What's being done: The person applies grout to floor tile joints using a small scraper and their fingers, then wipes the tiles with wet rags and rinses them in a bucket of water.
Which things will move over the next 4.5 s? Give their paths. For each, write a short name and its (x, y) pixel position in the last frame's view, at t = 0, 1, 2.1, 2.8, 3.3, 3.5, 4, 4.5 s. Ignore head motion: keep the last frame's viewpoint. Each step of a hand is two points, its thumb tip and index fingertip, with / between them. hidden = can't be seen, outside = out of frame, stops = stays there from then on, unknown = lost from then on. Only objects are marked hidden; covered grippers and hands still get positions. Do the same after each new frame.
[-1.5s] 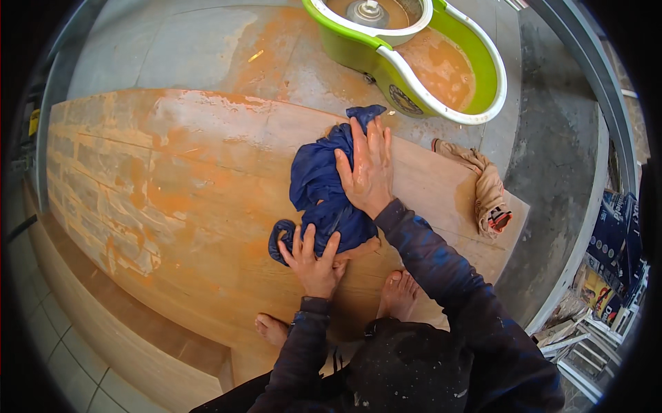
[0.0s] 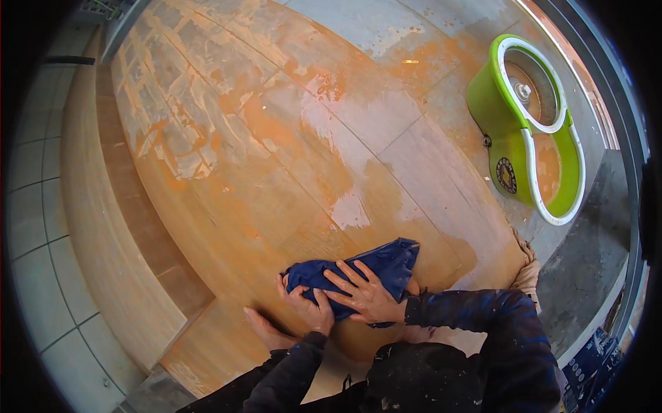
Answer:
blue rag bunched with a tan rag: (352, 279) (358, 320) (313, 242) (372, 346) (374, 331) stops
beige rag with black and orange stripes: (528, 274) hidden hidden hidden hidden hidden (337, 353) (216, 395)
left hand: (317, 286)/(306, 282) (321, 355)/(312, 326) (230, 380)/(228, 375) (253, 378)/(252, 373) (253, 385)/(252, 379) (249, 388)/(248, 382) outside outside/(210, 411)
right hand: (353, 314)/(325, 287) (355, 336)/(349, 302) (334, 210)/(323, 187) (420, 322)/(428, 296) (435, 333)/(453, 317) (447, 367)/(469, 343) outside outside

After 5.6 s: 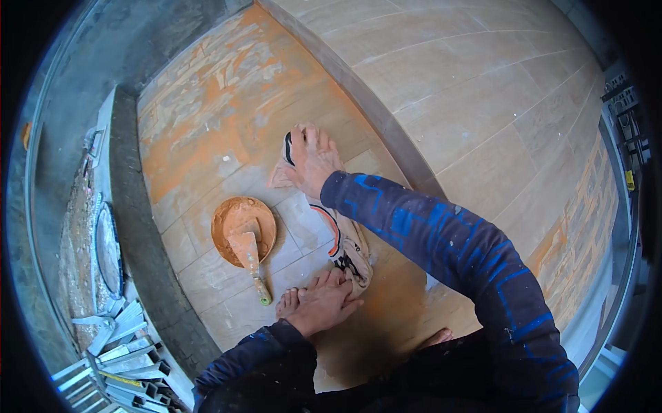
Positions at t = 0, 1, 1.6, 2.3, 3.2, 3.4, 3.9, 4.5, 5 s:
beige rag with black and orange stripes: (331, 222) (295, 117) (297, 117) (297, 117) (398, 237) (412, 286) (409, 271) (405, 269) (404, 269)
left hand: (359, 311)/(349, 296) (332, 181)/(319, 160) (336, 177)/(322, 154) (344, 166)/(323, 151) (361, 312)/(377, 300) (365, 318)/(376, 313) stops
right hand: (288, 165)/(294, 141) (273, 90)/(276, 73) (275, 90)/(278, 73) (278, 87)/(280, 72) (404, 234)/(409, 214) (442, 277)/(446, 265) (433, 269)/(447, 264) (408, 273)/(433, 253) (407, 270)/(433, 252)

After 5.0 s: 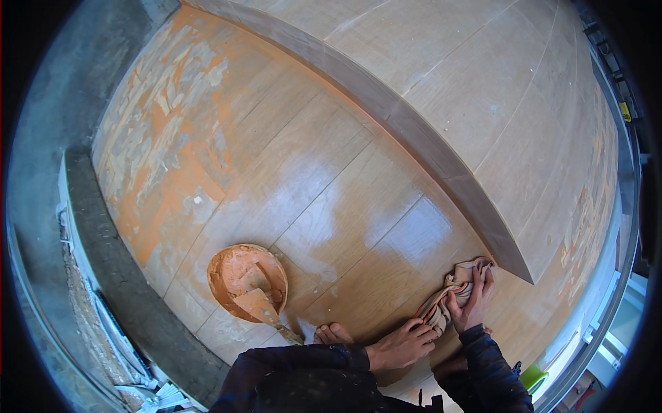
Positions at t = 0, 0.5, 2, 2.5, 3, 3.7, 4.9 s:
beige rag with black and orange stripes: (448, 293) (449, 295) (259, 123) (322, 207) (431, 297) (495, 346) (582, 251)
left hand: (416, 356)/(430, 346) (419, 357)/(432, 347) (322, 188)/(308, 157) (390, 309)/(387, 269) (407, 358)/(423, 347) (433, 361)/(451, 355) (561, 292)/(567, 278)
right hand: (452, 293)/(478, 268) (455, 292)/(476, 271) (233, 81)/(243, 58) (307, 157)/(322, 124) (453, 295)/(477, 268) (535, 346)/(539, 347) (590, 218)/(604, 217)

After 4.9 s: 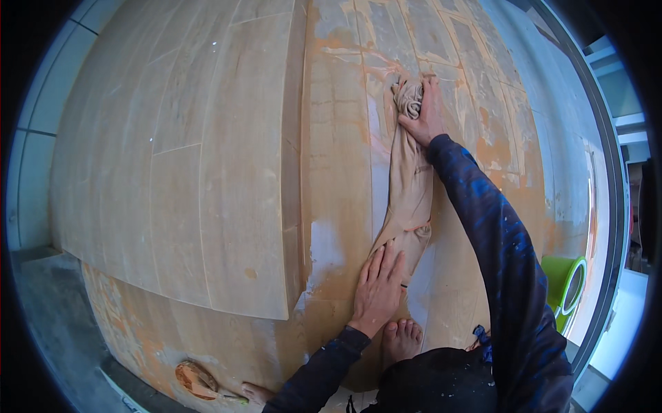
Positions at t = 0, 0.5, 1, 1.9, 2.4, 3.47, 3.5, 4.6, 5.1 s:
beige rag with black and orange stripes: (410, 186) (339, 174) (339, 338) (247, 338) (293, 330) (283, 388) (285, 381) (341, 342) (341, 357)
left hand: (400, 280)/(400, 253) (356, 273)/(353, 251) (322, 402)/(326, 396) (229, 340)/(211, 342) (259, 312)/(242, 299) (362, 338)/(361, 333) (357, 340)/(356, 333) (250, 397)/(248, 386) (277, 403)/(276, 394)
right hand: (401, 113)/(428, 77) (310, 121)/(307, 87) (336, 330)/(314, 307) (282, 372)/(267, 367) (323, 356)/(311, 344) (381, 264)/(391, 254) (370, 266)/(384, 252) (346, 365)/(327, 362) (351, 372)/(334, 369)

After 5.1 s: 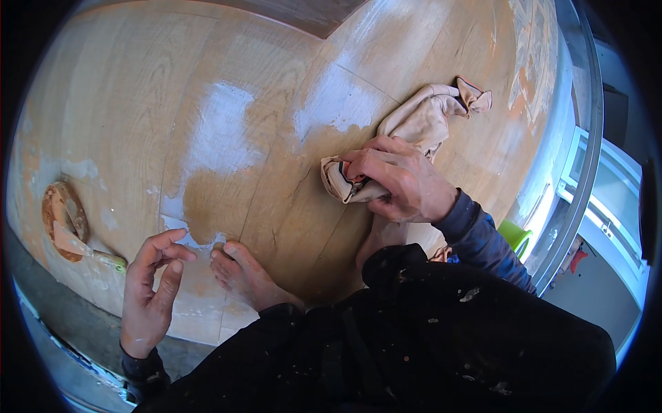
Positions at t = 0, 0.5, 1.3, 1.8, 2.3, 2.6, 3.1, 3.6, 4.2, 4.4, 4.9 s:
beige rag with black and orange stripes: (414, 129) (413, 128) (407, 123) (382, 77) (472, 171) (497, 185) stops
round bowl of orange grout: (65, 221) (65, 221) (65, 221) (65, 221) (65, 221) (65, 221) (67, 230) (112, 188) (119, 182) (120, 186) (123, 177)
putty knife with green handle: (86, 249) (86, 249) (86, 249) (86, 249) (86, 249) (86, 249) (81, 260) (127, 241) (137, 246) (139, 244) (252, 177)
left hand: (180, 261)/(181, 234) (185, 265)/(185, 236) (189, 271)/(189, 243) (183, 267)/(184, 240) (147, 285)/(150, 270) (82, 293)/(88, 286) (66, 273)/(72, 271) (92, 256)/(95, 257) (93, 252)/(89, 238) (107, 260)/(95, 237) (115, 252)/(104, 225)
right hand: (375, 198)/(357, 175) (378, 197)/(354, 175) (368, 189)/(336, 157) (290, 78)/(261, 41) (477, 161)/(486, 141) (491, 204)/(495, 180) (305, 291)/(278, 235) (105, 260)/(100, 242) (116, 274)/(130, 275) (120, 271)/(138, 277) (204, 217)/(231, 238)

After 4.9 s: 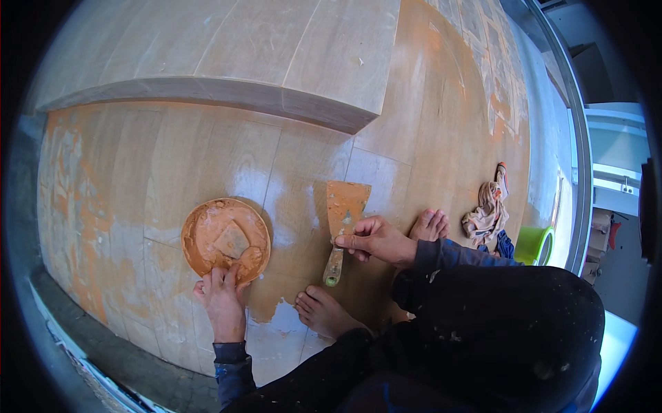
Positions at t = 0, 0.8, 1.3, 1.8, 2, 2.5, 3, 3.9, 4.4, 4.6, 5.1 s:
putty knife with green handle: (342, 227) (455, 207) (461, 213) (461, 215) (459, 216) (452, 214) (456, 217) stops
left hand: (241, 287)/(233, 268) (270, 281)/(257, 277) (293, 229)/(286, 223) (188, 133)/(178, 130) (155, 117)/(149, 111) (181, 114)/(174, 100) (257, 136)/(249, 112) (343, 155)/(328, 127) (266, 239)/(248, 224) (279, 244)/(261, 230) (282, 243)/(268, 236)
right hand: (335, 241)/(345, 252) (455, 203)/(454, 209) (461, 206)/(455, 209) (466, 210)/(462, 217) (459, 210)/(460, 221) (452, 208)/(452, 219) (453, 213)/(453, 222) (450, 210)/(451, 218) (453, 212)/(453, 219) (454, 213)/(454, 220) (457, 213)/(459, 219)

